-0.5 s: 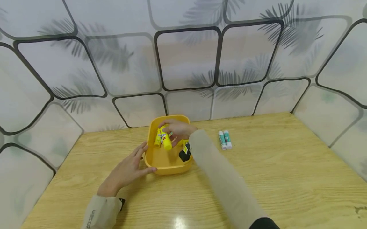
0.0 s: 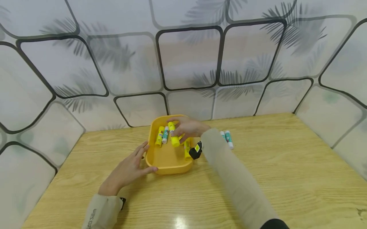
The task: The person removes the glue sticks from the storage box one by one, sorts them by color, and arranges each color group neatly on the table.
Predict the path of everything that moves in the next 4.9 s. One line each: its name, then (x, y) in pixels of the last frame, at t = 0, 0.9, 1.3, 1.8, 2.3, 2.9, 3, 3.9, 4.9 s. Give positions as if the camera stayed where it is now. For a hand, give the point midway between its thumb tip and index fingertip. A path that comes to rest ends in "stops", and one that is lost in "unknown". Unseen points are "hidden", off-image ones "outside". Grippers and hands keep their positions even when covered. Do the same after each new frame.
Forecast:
large yellow glue stick: (174, 134) (186, 135) (193, 136) (199, 137) (205, 140) (216, 146) (219, 147) (231, 157) (239, 163)
right hand: (169, 128) (182, 127) (189, 128) (195, 129) (201, 132) (212, 138) (215, 139) (226, 149) (232, 155)

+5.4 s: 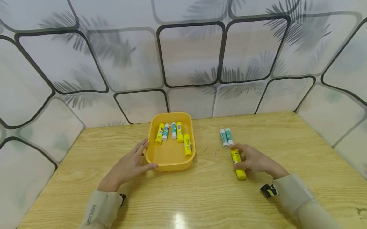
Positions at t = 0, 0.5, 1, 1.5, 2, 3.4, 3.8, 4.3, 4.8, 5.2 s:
right hand: (231, 157) (230, 158) (230, 157) (231, 157) (233, 145) (186, 109) (177, 113) (168, 119) (166, 121) (164, 122)

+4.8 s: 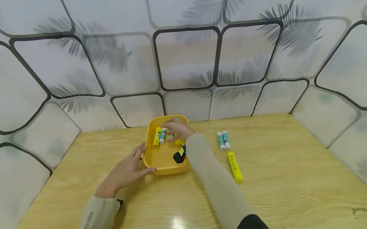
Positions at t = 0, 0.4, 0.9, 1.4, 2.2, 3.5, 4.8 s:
teal and white glue stick: (162, 135) (162, 135) (162, 135) (160, 138) (165, 135) (181, 127) (200, 124)
right hand: (163, 124) (161, 125) (159, 127) (158, 131) (163, 131) (179, 123) (198, 119)

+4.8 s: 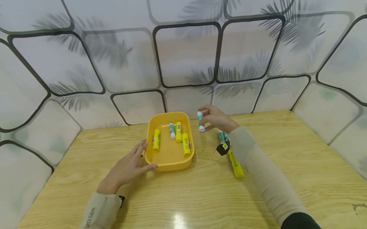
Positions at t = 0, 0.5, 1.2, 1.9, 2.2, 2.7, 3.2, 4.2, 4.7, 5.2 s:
teal and white glue stick: (201, 122) (207, 122) (216, 124) (224, 128) (229, 129) (233, 131) (234, 134) stops
right hand: (198, 116) (204, 116) (214, 119) (221, 122) (226, 123) (230, 125) (232, 128) (230, 130) (230, 130) (232, 127)

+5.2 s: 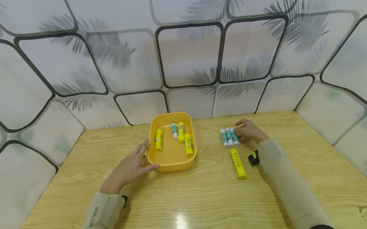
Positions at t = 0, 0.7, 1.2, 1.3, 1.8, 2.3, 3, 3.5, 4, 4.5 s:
right hand: (234, 128) (225, 114) (205, 110) (200, 110) (183, 114) (172, 121) (163, 127) (161, 132) (160, 133) (158, 133)

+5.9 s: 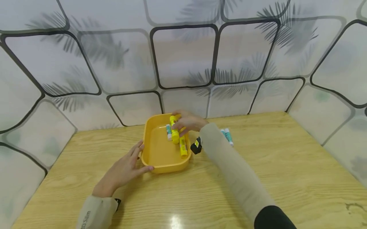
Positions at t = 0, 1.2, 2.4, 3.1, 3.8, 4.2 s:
yellow glue stick: (174, 129) (190, 129) (206, 133) (218, 137) (230, 140) (234, 144)
right hand: (171, 121) (186, 122) (203, 125) (214, 130) (226, 132) (230, 136)

